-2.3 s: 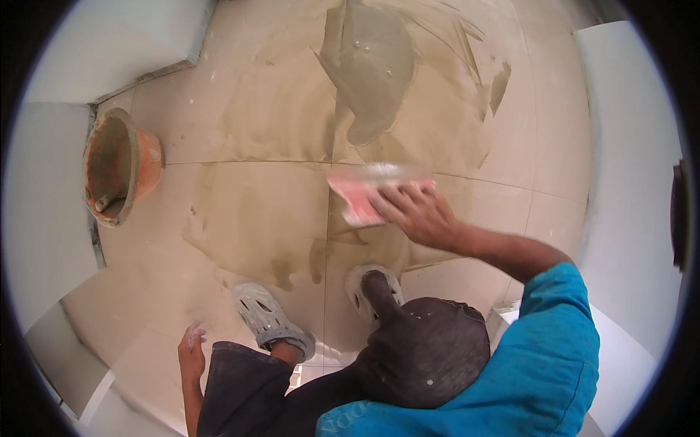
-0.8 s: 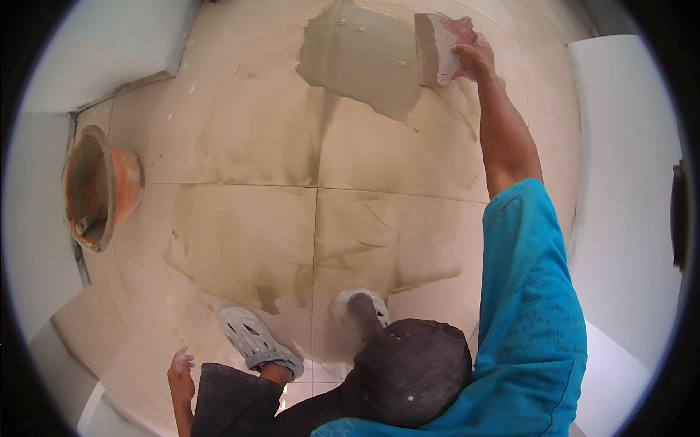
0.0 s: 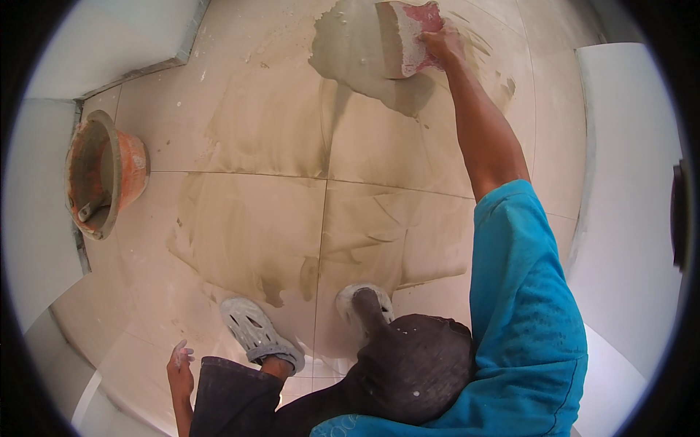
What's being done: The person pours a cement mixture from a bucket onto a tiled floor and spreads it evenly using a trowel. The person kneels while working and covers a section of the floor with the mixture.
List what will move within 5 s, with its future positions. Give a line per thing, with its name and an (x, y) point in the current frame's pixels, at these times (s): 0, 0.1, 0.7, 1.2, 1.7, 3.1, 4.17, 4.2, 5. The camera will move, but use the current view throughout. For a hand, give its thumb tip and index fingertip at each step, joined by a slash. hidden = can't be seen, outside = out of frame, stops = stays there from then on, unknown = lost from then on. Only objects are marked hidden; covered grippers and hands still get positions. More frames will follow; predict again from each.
pink plastic scraper trowel: (408, 39) (406, 39) (402, 39) (402, 39) (400, 38) outside (268, 91) (283, 80) (388, 3)
right hand: (421, 35)/(434, 26) (419, 36)/(433, 27) (415, 36)/(431, 26) (418, 33)/(431, 25) (414, 33)/(429, 24) outside (250, 105)/(249, 86) (254, 94)/(255, 76) outside

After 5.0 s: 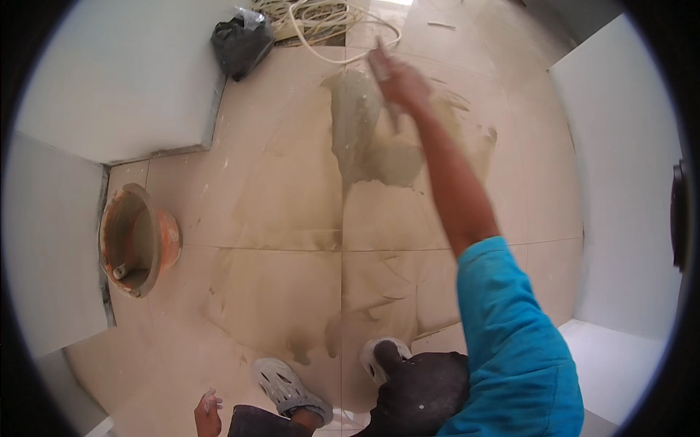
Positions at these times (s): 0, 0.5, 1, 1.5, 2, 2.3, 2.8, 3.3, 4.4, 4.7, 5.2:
pink plastic scraper trowel: (384, 83) (386, 65) (336, 80) (416, 80) (366, 98) (480, 131) (441, 141) (404, 129) (307, 106) (310, 114) (294, 184)
right hand: (389, 78)/(389, 60) (398, 75)/(395, 66) (361, 74)/(353, 67) (424, 69)/(416, 59) (386, 97)/(375, 84) (484, 125)/(482, 117) (449, 141)/(454, 135) (412, 123)/(414, 113) (282, 114)/(301, 95) (291, 134)/(308, 110) (265, 193)/(273, 169)

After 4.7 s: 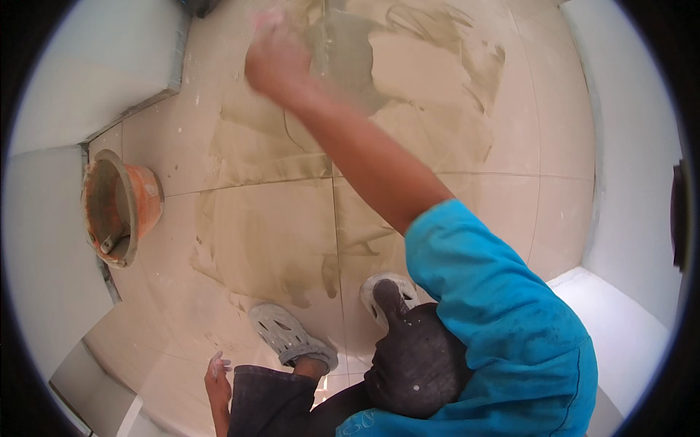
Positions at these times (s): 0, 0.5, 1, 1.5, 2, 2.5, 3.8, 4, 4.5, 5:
pink plastic scraper trowel: (276, 33) (266, 112) (398, 41) (464, 41) (368, 27) (360, 27) (284, 175) (245, 126) (294, 27) (300, 182)
right hand: (255, 58)/(273, 29) (235, 128)/(242, 101) (405, 28)/(399, 22) (472, 34)/(474, 33) (381, 11)/(373, 2) outside (270, 204)/(256, 179) (218, 146)/(220, 125) (258, 39)/(260, 27) (288, 214)/(279, 190)

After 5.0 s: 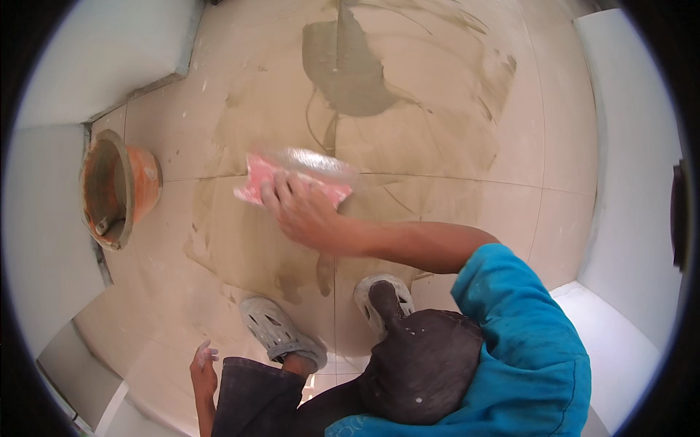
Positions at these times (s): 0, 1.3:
pink plastic scraper trowel: (297, 178) (318, 9)
right hand: (283, 210)/(275, 185) (278, 20)/(303, 11)

